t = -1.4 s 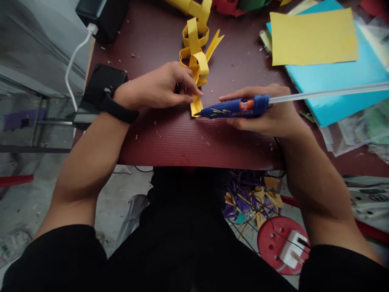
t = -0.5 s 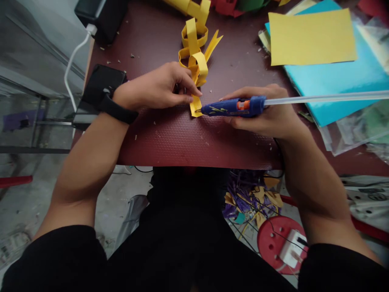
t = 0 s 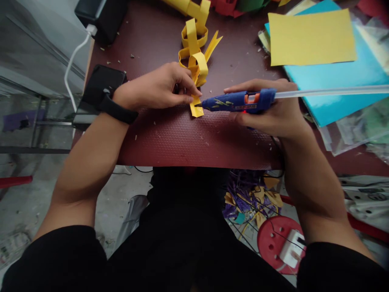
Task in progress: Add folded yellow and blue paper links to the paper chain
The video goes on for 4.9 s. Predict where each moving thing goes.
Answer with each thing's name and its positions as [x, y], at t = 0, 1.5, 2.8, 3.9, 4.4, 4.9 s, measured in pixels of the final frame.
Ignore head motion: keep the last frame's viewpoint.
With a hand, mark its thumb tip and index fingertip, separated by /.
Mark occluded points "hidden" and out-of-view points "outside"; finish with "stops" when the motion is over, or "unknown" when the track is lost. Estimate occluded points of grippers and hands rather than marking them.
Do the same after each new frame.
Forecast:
blue hot glue gun: [245, 101] [265, 106] [260, 88] stops
yellow paper chain with rolled handle: [194, 45] [192, 41] [194, 37] [197, 41] stops
left hand: [198, 105]/[203, 103] [192, 102]/[202, 101] [192, 103]/[201, 102] [201, 112]/[201, 105] [202, 110]/[199, 107] [201, 111]/[192, 111]
right hand: [231, 115]/[221, 96] [255, 118]/[264, 79] [216, 94]/[208, 95] [208, 106]/[219, 113] [198, 111]/[208, 119] [209, 112]/[212, 117]

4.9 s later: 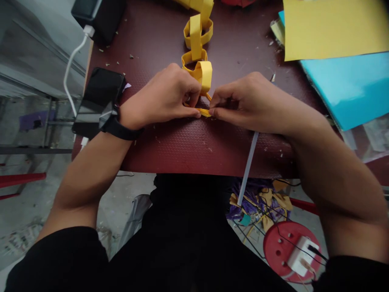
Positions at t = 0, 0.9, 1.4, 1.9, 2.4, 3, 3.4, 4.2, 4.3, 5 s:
yellow paper chain with rolled handle: [197, 39] [197, 38] [197, 36] [198, 32] [198, 32] [196, 29] stops
left hand: [204, 115]/[194, 114] [207, 118]/[199, 116] [203, 112]/[198, 114] [203, 108]/[195, 111] [200, 109]/[197, 109] [198, 108]/[196, 110] [199, 106]/[194, 108] [199, 105]/[191, 108] [200, 105]/[191, 107] [196, 104]/[192, 106]
right hand: [212, 115]/[216, 121] [209, 113]/[210, 115] [204, 115]/[206, 120] unknown

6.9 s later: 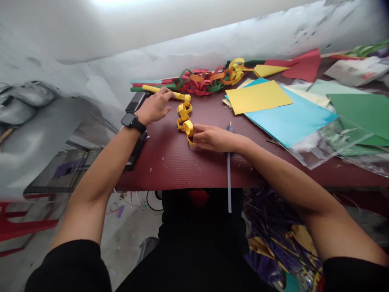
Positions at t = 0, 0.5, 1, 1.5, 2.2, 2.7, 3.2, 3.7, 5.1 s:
yellow paper chain with rolled handle: [184, 112] [195, 107] [202, 102] [196, 94] [174, 107] [170, 111] stops
left hand: [169, 110]/[176, 99] [179, 105]/[183, 95] [180, 103]/[182, 97] [167, 95]/[167, 83] [157, 94]/[161, 92] [161, 93]/[166, 89] [157, 99]/[166, 97] [161, 109]/[166, 113] [167, 125]/[174, 125]
right hand: [193, 147]/[197, 148] [226, 111]/[228, 111] [254, 97]/[253, 97] [241, 100]/[240, 96] [199, 142]/[193, 148] [189, 162]/[181, 166] [195, 148]/[188, 151] [195, 148]/[190, 150] [196, 147]/[188, 147]

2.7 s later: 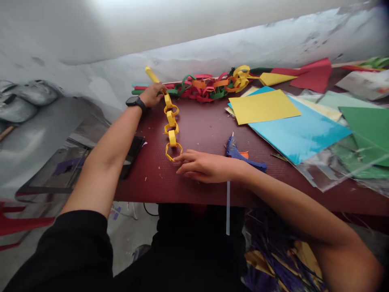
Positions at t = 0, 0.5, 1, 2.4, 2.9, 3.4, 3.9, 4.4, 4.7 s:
yellow paper chain with rolled handle: [171, 116] [171, 116] [171, 116] [170, 118] [171, 117] [169, 115] [167, 114] [168, 92] [169, 94]
left hand: [163, 97]/[168, 93] [158, 103]/[167, 102] [161, 114]/[166, 118] [165, 132]/[173, 132] [168, 134]/[164, 137] [169, 91]/[166, 92] [166, 87]/[165, 86] [172, 72]/[167, 68] [168, 74]/[165, 68]
right hand: [186, 175]/[178, 177] [192, 160]/[185, 162] [193, 160]/[187, 161] [194, 158]/[186, 157] [196, 152]/[190, 150] [196, 151]/[191, 151] [195, 152]/[191, 152] [196, 151]/[192, 152] [198, 147]/[195, 148]

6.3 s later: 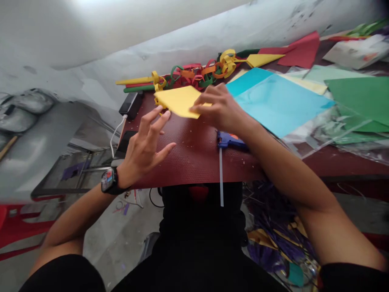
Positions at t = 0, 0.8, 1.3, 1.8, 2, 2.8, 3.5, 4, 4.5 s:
blue hot glue gun: [227, 140] [227, 140] [227, 140] [227, 140] [227, 139] [262, 128] [268, 128] stops
yellow paper sheet: [181, 101] [170, 143] [170, 141] [171, 141] [172, 141] [182, 148] [187, 140] [190, 137] [188, 132]
stack of blue paper in plastic sleeve: [275, 100] [268, 95] [276, 82] [284, 83] stops
left hand: [172, 144]/[174, 117] [167, 165]/[171, 166] [166, 165]/[169, 165] [166, 165]/[169, 165] [166, 165]/[169, 164] [171, 167]/[174, 168] [168, 154]/[173, 144] [176, 157]/[179, 157] [173, 147]/[185, 141]
right hand: [197, 109]/[192, 113] [250, 127]/[254, 112] [265, 106]/[265, 99] [250, 124]/[258, 128] [237, 149]/[236, 141] [258, 143]/[251, 129] [223, 144]/[214, 145] [217, 145]/[214, 148] [210, 136]/[219, 142]

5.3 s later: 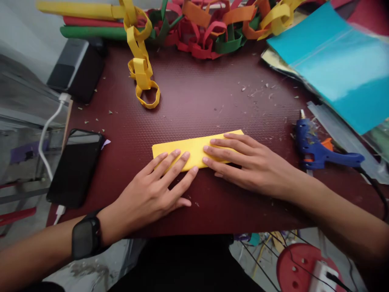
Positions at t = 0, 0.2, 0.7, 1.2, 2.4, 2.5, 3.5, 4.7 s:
left hand: [192, 201]/[195, 169] [192, 202]/[195, 168] [192, 201]/[194, 170] [191, 201]/[195, 170] [188, 197]/[194, 170] [188, 196]/[195, 170] [189, 193]/[195, 167] [189, 191]/[194, 166]
right hand: [221, 168]/[206, 166] [226, 167]/[202, 163] [232, 168]/[206, 163] [231, 169]/[206, 164] [229, 168]/[206, 164] [228, 168]/[206, 164] [225, 170]/[199, 169] [228, 170]/[219, 167]

